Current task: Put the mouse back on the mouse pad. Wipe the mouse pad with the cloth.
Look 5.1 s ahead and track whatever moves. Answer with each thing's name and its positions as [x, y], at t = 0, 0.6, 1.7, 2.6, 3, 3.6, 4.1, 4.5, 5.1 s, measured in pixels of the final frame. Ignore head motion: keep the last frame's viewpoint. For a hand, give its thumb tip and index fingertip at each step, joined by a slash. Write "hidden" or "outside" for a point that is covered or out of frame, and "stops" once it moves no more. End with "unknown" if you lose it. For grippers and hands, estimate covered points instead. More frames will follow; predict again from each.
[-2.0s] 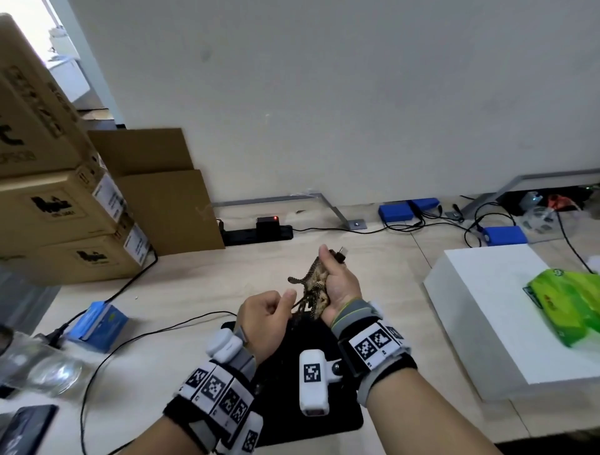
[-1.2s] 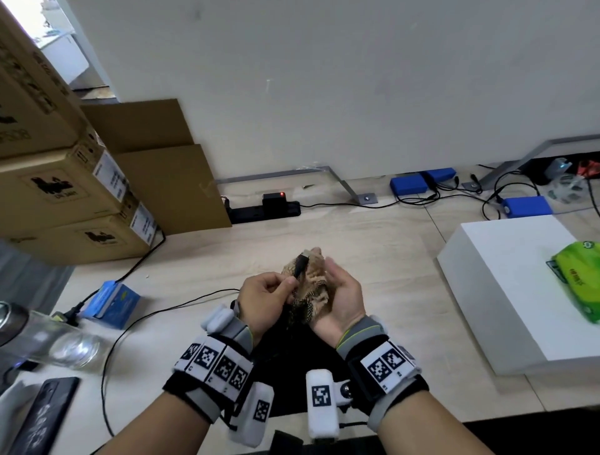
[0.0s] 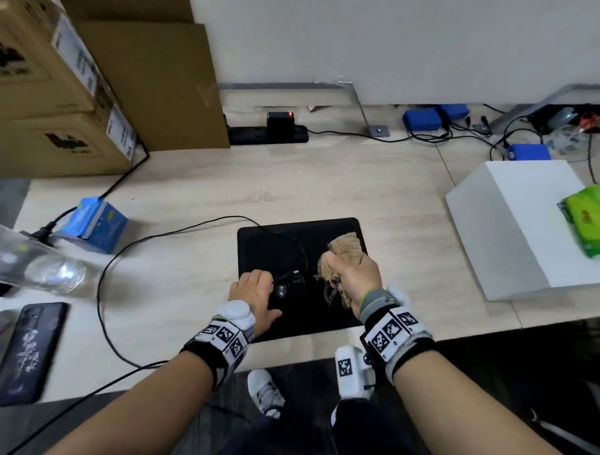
tan woven cloth: [339, 260] [365, 261] [360, 219] [365, 179] [354, 196] [256, 213] [248, 336] [253, 221] [275, 230]
black wired mouse: [289, 284] [335, 272] hidden hidden hidden [406, 258] stops
left hand: [282, 311]/[270, 290] [309, 284]/[308, 275] [282, 244]/[279, 246] [239, 178]/[239, 178] [248, 225]/[248, 220] [250, 302]/[244, 254] [246, 304]/[242, 256] [248, 305]/[242, 257] [270, 304]/[260, 250]
right hand: [324, 255]/[330, 256] [337, 264]/[348, 261] [360, 227]/[359, 226] [359, 186]/[364, 186] [345, 205]/[352, 204] [269, 218]/[260, 202] [276, 355]/[267, 349] [267, 234]/[260, 224] [293, 237]/[283, 234]

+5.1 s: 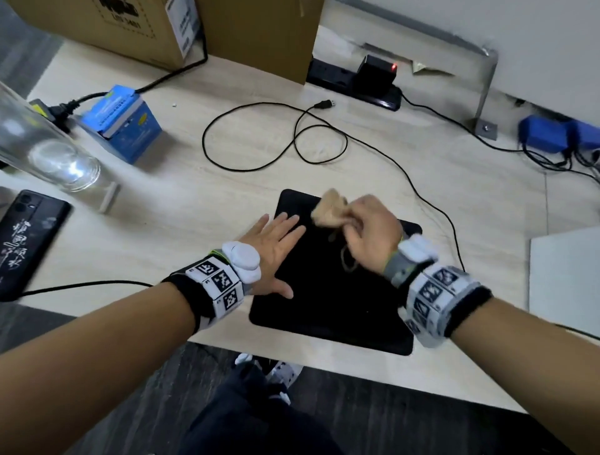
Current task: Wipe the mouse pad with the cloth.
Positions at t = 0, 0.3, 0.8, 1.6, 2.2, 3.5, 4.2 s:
tan woven cloth: [331, 210] [318, 215] [352, 204] [350, 205] [370, 243] [353, 308] [375, 318]
left hand: [293, 291]/[301, 224] [286, 302]/[298, 231] [290, 295]/[301, 223] [298, 305]/[309, 231] [315, 306]/[328, 234] [321, 315]/[335, 245] [343, 326]/[362, 258]
right hand: [350, 227]/[339, 218] [328, 243]/[310, 220] [368, 224]/[357, 211] [368, 221]/[350, 206] [389, 256]/[371, 238] [364, 332]/[348, 317] [397, 349]/[373, 334]

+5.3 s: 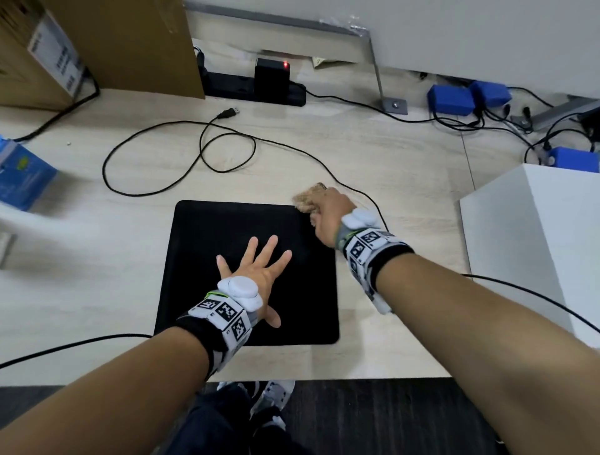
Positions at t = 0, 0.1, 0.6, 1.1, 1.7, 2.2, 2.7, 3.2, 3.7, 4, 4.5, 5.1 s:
tan woven cloth: [308, 199] [308, 208] [323, 225] [205, 202] [274, 184] [243, 302] [202, 252] [232, 215] [245, 254] [253, 231] [233, 307] [245, 311]
left hand: [277, 327]/[288, 253] [276, 327]/[287, 252] [289, 324]/[299, 251] [222, 302]/[224, 233] [217, 300]/[221, 233] [209, 302]/[222, 236] [183, 307]/[193, 237] [182, 310]/[192, 236] [205, 307]/[211, 232] [220, 309]/[222, 235] stops
right hand: [319, 216]/[307, 200] [312, 234]/[295, 213] [343, 238]/[321, 225] [215, 220]/[197, 204] [284, 197]/[267, 177] [262, 317]/[239, 319] [212, 276]/[189, 259] [245, 233]/[226, 212] [256, 250]/[247, 247] [255, 256]/[253, 215] [246, 316]/[236, 313] [262, 325]/[247, 319]

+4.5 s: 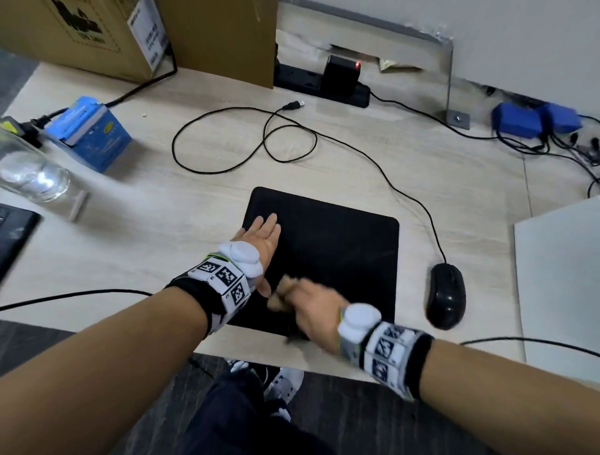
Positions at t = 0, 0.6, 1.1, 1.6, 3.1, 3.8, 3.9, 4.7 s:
tan woven cloth: [282, 294] [292, 299] [353, 214] [365, 226] [378, 216] [373, 291] [355, 287] [493, 234]
black Lenovo mouse pad: [316, 265] [316, 265] [316, 265] [316, 265] [316, 265] [316, 265] [317, 270] [332, 214]
left hand: [266, 294]/[275, 222] [265, 294]/[275, 223] [306, 310]/[320, 237] [305, 311]/[318, 238] [334, 326]/[350, 255] [259, 267]/[221, 234] [258, 269]/[225, 243] [251, 212]/[265, 240]
right hand: [295, 304]/[283, 300] [309, 316]/[293, 307] [366, 230]/[360, 208] [381, 246]/[358, 224] [387, 239]/[384, 224] [376, 280]/[384, 295] [351, 270]/[368, 290] [445, 166]/[428, 183]

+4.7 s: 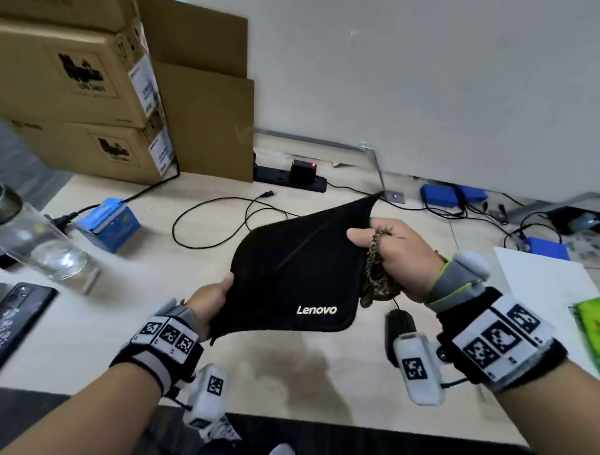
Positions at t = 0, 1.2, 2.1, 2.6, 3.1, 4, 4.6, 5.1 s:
tan woven cloth: [377, 272] [267, 309] [221, 352] [225, 319] [267, 311] [252, 319] [276, 296] [291, 258]
black Lenovo mouse pad: [294, 272] [291, 322] stops
left hand: [235, 275]/[246, 298] [221, 322]/[219, 311] [221, 355]/[220, 294] [223, 359]/[220, 295] [237, 355]/[230, 293] [243, 365]/[235, 294] [248, 367]/[245, 297] [263, 369]/[259, 303]
right hand: [347, 235]/[339, 245] [295, 312]/[295, 286] [234, 362]/[234, 362] [239, 326]/[240, 326] [270, 292]/[279, 277] [262, 334]/[253, 326] [290, 325]/[275, 309] [295, 276]/[287, 267]

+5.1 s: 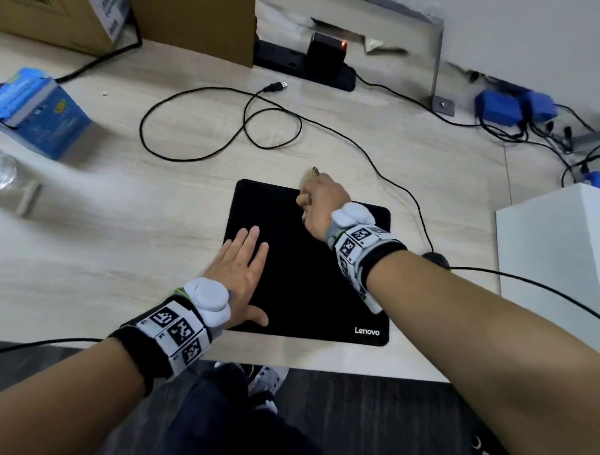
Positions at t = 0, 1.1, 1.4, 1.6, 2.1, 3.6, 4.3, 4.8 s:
tan woven cloth: [308, 181] [332, 303] [346, 244] [319, 309] [350, 267] [370, 284] [367, 277] [357, 209]
left hand: [272, 317]/[266, 238] [293, 329]/[301, 257] [296, 331]/[301, 259] [302, 323]/[308, 258] [308, 320]/[317, 257] [317, 314]/[339, 249] [318, 314]/[339, 248] [305, 320]/[330, 257]
right hand: [312, 205]/[302, 193] [339, 321]/[330, 317] [352, 242]/[346, 242] [321, 346]/[312, 330] [340, 295]/[335, 282] [376, 313]/[362, 300] [367, 305]/[361, 300] [354, 224]/[348, 215]

